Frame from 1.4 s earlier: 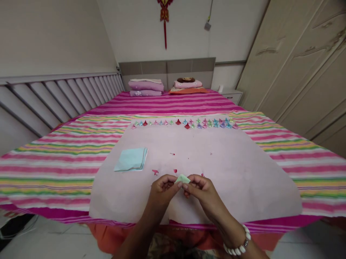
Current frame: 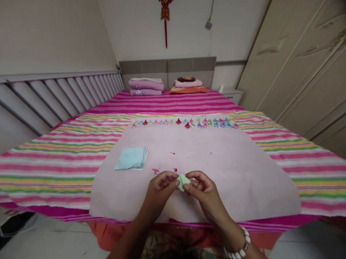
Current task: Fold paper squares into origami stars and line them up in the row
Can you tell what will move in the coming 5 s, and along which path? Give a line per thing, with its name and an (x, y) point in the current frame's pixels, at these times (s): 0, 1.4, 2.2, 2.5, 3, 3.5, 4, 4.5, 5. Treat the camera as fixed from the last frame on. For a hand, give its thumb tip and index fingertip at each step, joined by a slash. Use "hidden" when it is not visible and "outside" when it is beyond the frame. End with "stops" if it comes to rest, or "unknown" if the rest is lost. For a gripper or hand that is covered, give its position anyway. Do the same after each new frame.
left hand: (180, 182)/(179, 179) (185, 188)/(180, 187) (183, 184)/(181, 191) (181, 180)/(183, 184) (181, 188)/(184, 193) (179, 183)/(179, 178) (180, 184)/(179, 186) (180, 186)/(181, 185) (184, 189)/(180, 189)
right hand: (184, 185)/(186, 178) (189, 186)/(187, 185) (184, 185)/(186, 173) (187, 181)/(187, 166) (187, 192)/(183, 172) (184, 187)/(186, 188) (183, 186)/(183, 182) (186, 187)/(186, 184) (188, 186)/(185, 180)

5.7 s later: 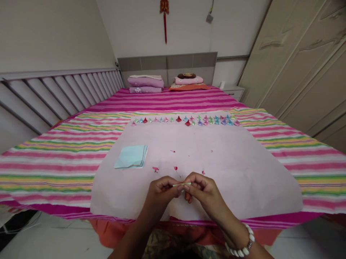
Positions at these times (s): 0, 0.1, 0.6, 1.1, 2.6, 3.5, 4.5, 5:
light green origami star: (182, 186) (183, 186) (182, 182) (184, 175) (182, 162) (182, 162) (182, 122) (182, 122)
left hand: (184, 185)/(182, 189) (182, 183)/(181, 189) (180, 175)/(179, 185) (179, 178)/(182, 177) (177, 161)/(176, 161) (175, 165)/(180, 164) (181, 123)/(181, 124) unknown
right hand: (183, 185)/(184, 188) (183, 184)/(185, 187) (184, 177)/(186, 181) (185, 171)/(187, 172) (188, 161)/(186, 161) (189, 163)/(184, 162) (190, 162)/(186, 159) unknown

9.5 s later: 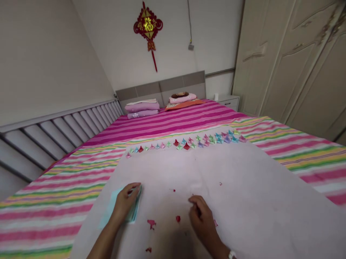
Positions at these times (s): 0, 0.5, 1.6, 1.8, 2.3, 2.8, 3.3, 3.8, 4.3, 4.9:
light blue paper square: (116, 204) (116, 204) (122, 202) (122, 201) (100, 201) (148, 221) outside outside outside outside
left hand: (140, 187)/(141, 184) (121, 214)/(123, 209) (124, 212)/(129, 208) (125, 212)/(128, 210) (85, 205)/(88, 207) (121, 222)/(126, 207) outside/(154, 227) outside outside outside
right hand: (194, 207)/(189, 201) (192, 208)/(188, 207) (191, 208)/(188, 208) (191, 208)/(188, 208) (190, 209)/(187, 209) (191, 219)/(189, 206) outside/(186, 258) outside outside outside

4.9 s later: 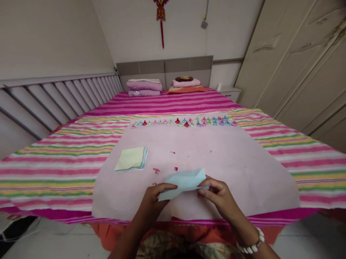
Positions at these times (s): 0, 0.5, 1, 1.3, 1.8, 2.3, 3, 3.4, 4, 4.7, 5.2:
light blue paper square: (184, 183) (185, 179) (180, 180) (179, 180) (190, 204) (187, 200) (189, 206) (184, 189) (175, 178) (180, 182) (183, 190)
left hand: (173, 196)/(177, 190) (174, 180)/(162, 164) (179, 177)/(182, 176) (173, 174)/(178, 175) (188, 193)/(189, 198) (182, 191)/(183, 179) (184, 194)/(184, 188) (178, 182)/(177, 187) (172, 178)/(170, 186) (180, 187)/(177, 187) (181, 185)/(181, 187)
right hand: (199, 190)/(200, 193) (198, 180)/(199, 167) (192, 182)/(194, 180) (192, 187)/(193, 171) (189, 190)/(184, 177) (187, 183)/(187, 180) (186, 182)/(187, 180) (188, 179)/(183, 176) (185, 187)/(185, 189) (181, 190)/(183, 181) (180, 187)/(186, 192)

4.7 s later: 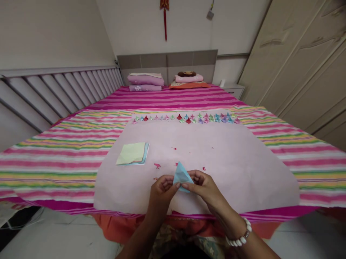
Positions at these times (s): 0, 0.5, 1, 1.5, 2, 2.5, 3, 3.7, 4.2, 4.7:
light blue paper square: (182, 178) (185, 185) (184, 183) (189, 174) (187, 166) (187, 172) (187, 177) (187, 177) (187, 175) (184, 168)
left hand: (182, 183)/(179, 182) (183, 180)/(183, 183) (182, 168)/(184, 173) (183, 172)/(182, 182) (199, 184)/(198, 192) (181, 167)/(181, 173) (181, 171)/(183, 175) (180, 172)/(180, 179) (180, 170)/(179, 178) (189, 174)/(187, 165)
right hand: (183, 185)/(185, 177) (182, 183)/(188, 187) (182, 180)/(189, 186) (187, 169)/(192, 175) (188, 162)/(193, 170) (185, 167)/(187, 173) (190, 165)/(188, 174) (190, 165)/(190, 173) (186, 174)/(187, 175) (188, 174)/(186, 176)

